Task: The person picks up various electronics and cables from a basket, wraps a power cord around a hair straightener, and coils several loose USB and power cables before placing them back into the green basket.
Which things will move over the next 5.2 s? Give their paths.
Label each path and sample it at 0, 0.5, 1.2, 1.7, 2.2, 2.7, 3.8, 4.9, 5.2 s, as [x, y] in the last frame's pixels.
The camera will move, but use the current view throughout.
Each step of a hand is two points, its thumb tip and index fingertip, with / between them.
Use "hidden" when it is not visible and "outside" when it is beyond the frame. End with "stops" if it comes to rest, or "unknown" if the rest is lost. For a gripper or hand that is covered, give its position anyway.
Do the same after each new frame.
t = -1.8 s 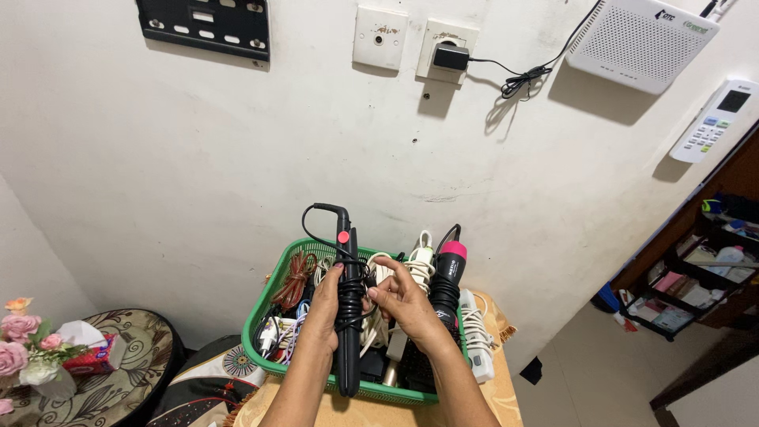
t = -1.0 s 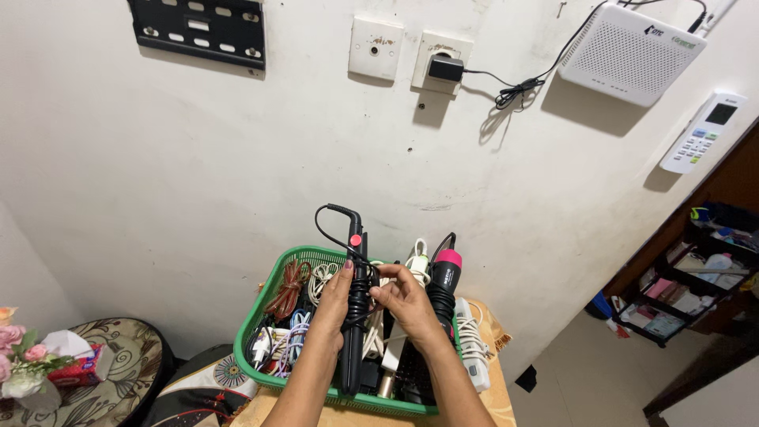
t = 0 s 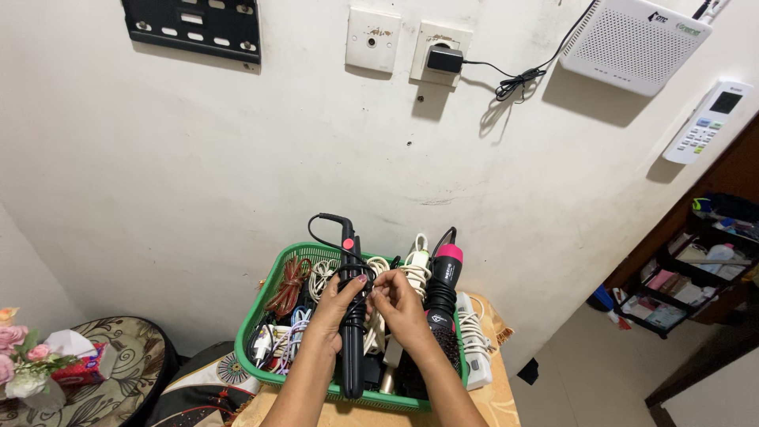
left hand: [363, 277]/[361, 278] [368, 282]/[360, 279] [363, 280]/[358, 277] [353, 277]/[354, 285] [347, 280]/[350, 283] [340, 279]/[352, 281] [340, 279]/[351, 286] [334, 271]/[348, 279] [332, 264]/[343, 276]
right hand: [372, 292]/[376, 288] [376, 285]/[378, 279] [384, 275]/[383, 269] [371, 272]/[365, 274] [381, 277]/[379, 265] [378, 276]/[372, 270] [373, 277]/[374, 275] [370, 273]/[371, 267] [378, 270]/[377, 268]

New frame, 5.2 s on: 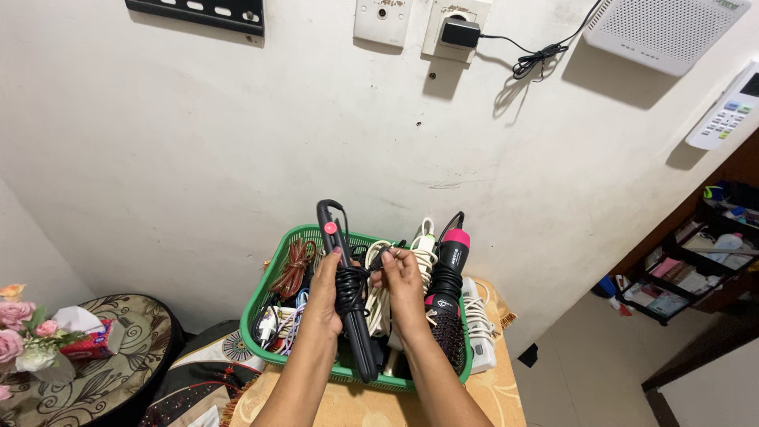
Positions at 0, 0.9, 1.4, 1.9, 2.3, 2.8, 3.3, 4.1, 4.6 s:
black hair straightener with pink button: [349, 291] [372, 276] [455, 281] [435, 281] [443, 279] [395, 263] [391, 263] stops
left hand: [338, 249]/[349, 261] [355, 234]/[371, 244] [373, 263]/[363, 245] [384, 293]/[378, 272] [379, 293]/[373, 270] [379, 290]/[375, 269] [383, 279]/[377, 264] [239, 270]/[246, 251] [265, 289]/[273, 272]
right hand: [385, 256]/[384, 254] [372, 307]/[397, 264] [445, 304]/[477, 281] [424, 298]/[457, 277] [431, 298]/[466, 278] [381, 290]/[411, 257] [389, 278]/[415, 252] [415, 269]/[407, 259] [325, 288]/[324, 282]

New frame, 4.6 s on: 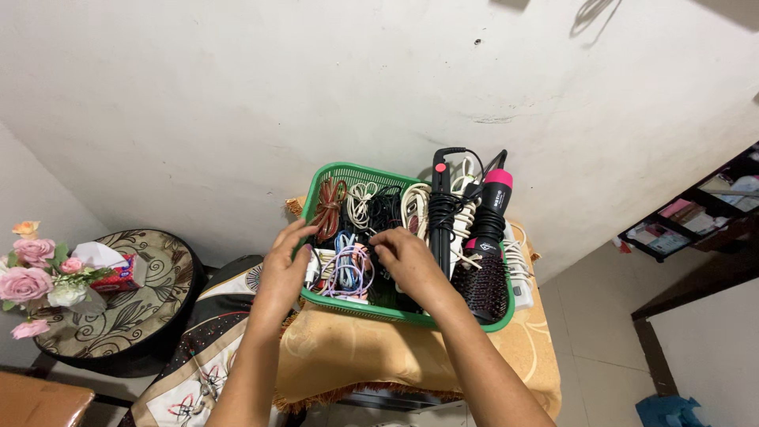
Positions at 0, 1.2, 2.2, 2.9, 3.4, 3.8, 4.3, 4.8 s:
lilac USB cable: [349, 268] [345, 275] [350, 183] [322, 213] [417, 204] [452, 226] [464, 240] [587, 230]
left hand: [306, 248]/[314, 229] [312, 249]/[323, 237] [340, 173]/[350, 167] [307, 209]/[324, 205] [308, 187]/[323, 187] [395, 155]/[415, 167] [430, 216]/[448, 235] [398, 291]/[392, 304]
right hand: [377, 248]/[373, 240] [370, 274]/[370, 271] [416, 206]/[402, 201] [366, 220]/[345, 233] [509, 195]/[505, 187] [507, 270]/[501, 263] [455, 273]/[444, 237] [754, 211]/[720, 219]

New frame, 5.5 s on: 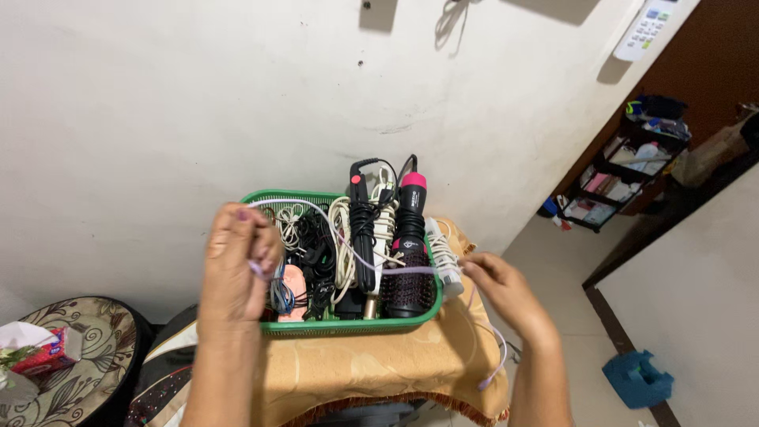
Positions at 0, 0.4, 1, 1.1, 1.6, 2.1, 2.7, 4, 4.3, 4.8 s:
lilac USB cable: [362, 263] [342, 259] [319, 249] [316, 247] [311, 228] [311, 235] [328, 264] [346, 260] [319, 241] [325, 227]
left hand: [246, 211]/[256, 225] [291, 211]/[308, 215] [317, 230]/[336, 213] [316, 230]/[329, 226] [308, 213]/[317, 210] [296, 212]/[300, 217] [319, 227]/[328, 230] [333, 246]/[346, 253] [303, 231]/[315, 227] [314, 206]/[321, 207]
right hand: [468, 265]/[462, 263] [343, 269]/[330, 277] [335, 277]/[340, 300] [335, 276]/[338, 295] [338, 258]/[329, 268] [346, 265]/[339, 285] [367, 284]/[372, 283] [370, 247]/[359, 238] [349, 269]/[343, 262] [356, 261]/[352, 257]

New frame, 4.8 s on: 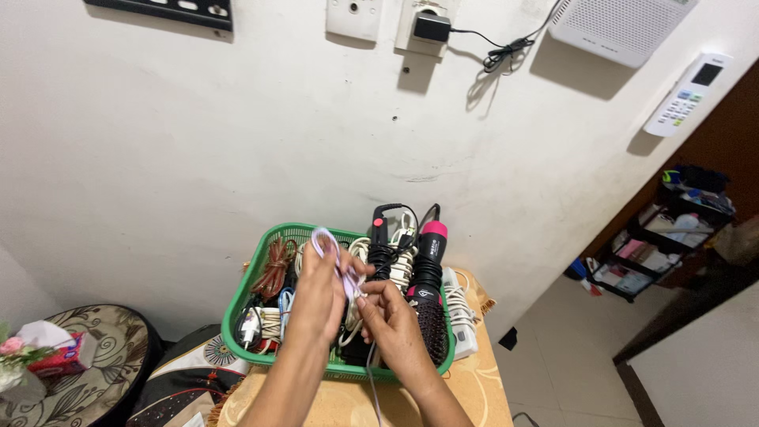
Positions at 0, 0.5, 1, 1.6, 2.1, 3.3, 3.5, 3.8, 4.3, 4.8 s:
lilac USB cable: [338, 263] [384, 199] [361, 201] [342, 199] [325, 204] [355, 241] [343, 233] [339, 229] [346, 234] [344, 237]
left hand: [331, 242]/[337, 244] [384, 185]/[392, 193] [365, 192]/[371, 203] [339, 180]/[347, 184] [327, 189]/[329, 193] [352, 244]/[359, 251] [339, 234]/[348, 238] [336, 227]/[342, 234] [337, 234]/[341, 244] [335, 237]/[339, 245]
right hand: [361, 301]/[359, 296] [391, 212]/[399, 207] [388, 185]/[385, 189] [357, 217]/[359, 217] [331, 262]/[338, 263] [353, 232]/[353, 228] [363, 229]/[361, 223] [362, 233]/[363, 231] [364, 227]/[359, 225] [364, 231]/[366, 231]

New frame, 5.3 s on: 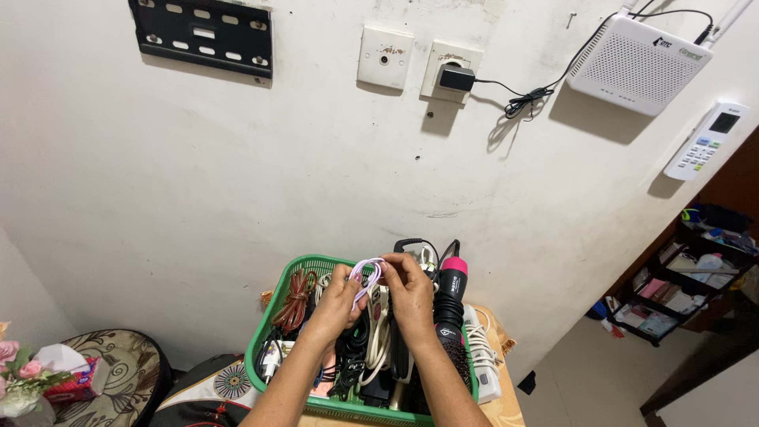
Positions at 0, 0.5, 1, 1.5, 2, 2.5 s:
lilac USB cable: [366, 276] [353, 273] [348, 272] [349, 273] [356, 270] [359, 278]
left hand: [358, 274]/[359, 282] [347, 273]/[351, 276] [339, 273]/[340, 273] [340, 271]/[346, 279] [350, 271]/[356, 276] [351, 283]/[359, 284]
right hand: [383, 264]/[380, 260] [379, 265]/[367, 268] [355, 286]/[361, 266] [368, 289]/[369, 281] [363, 279]/[367, 274] [364, 284]/[368, 283]

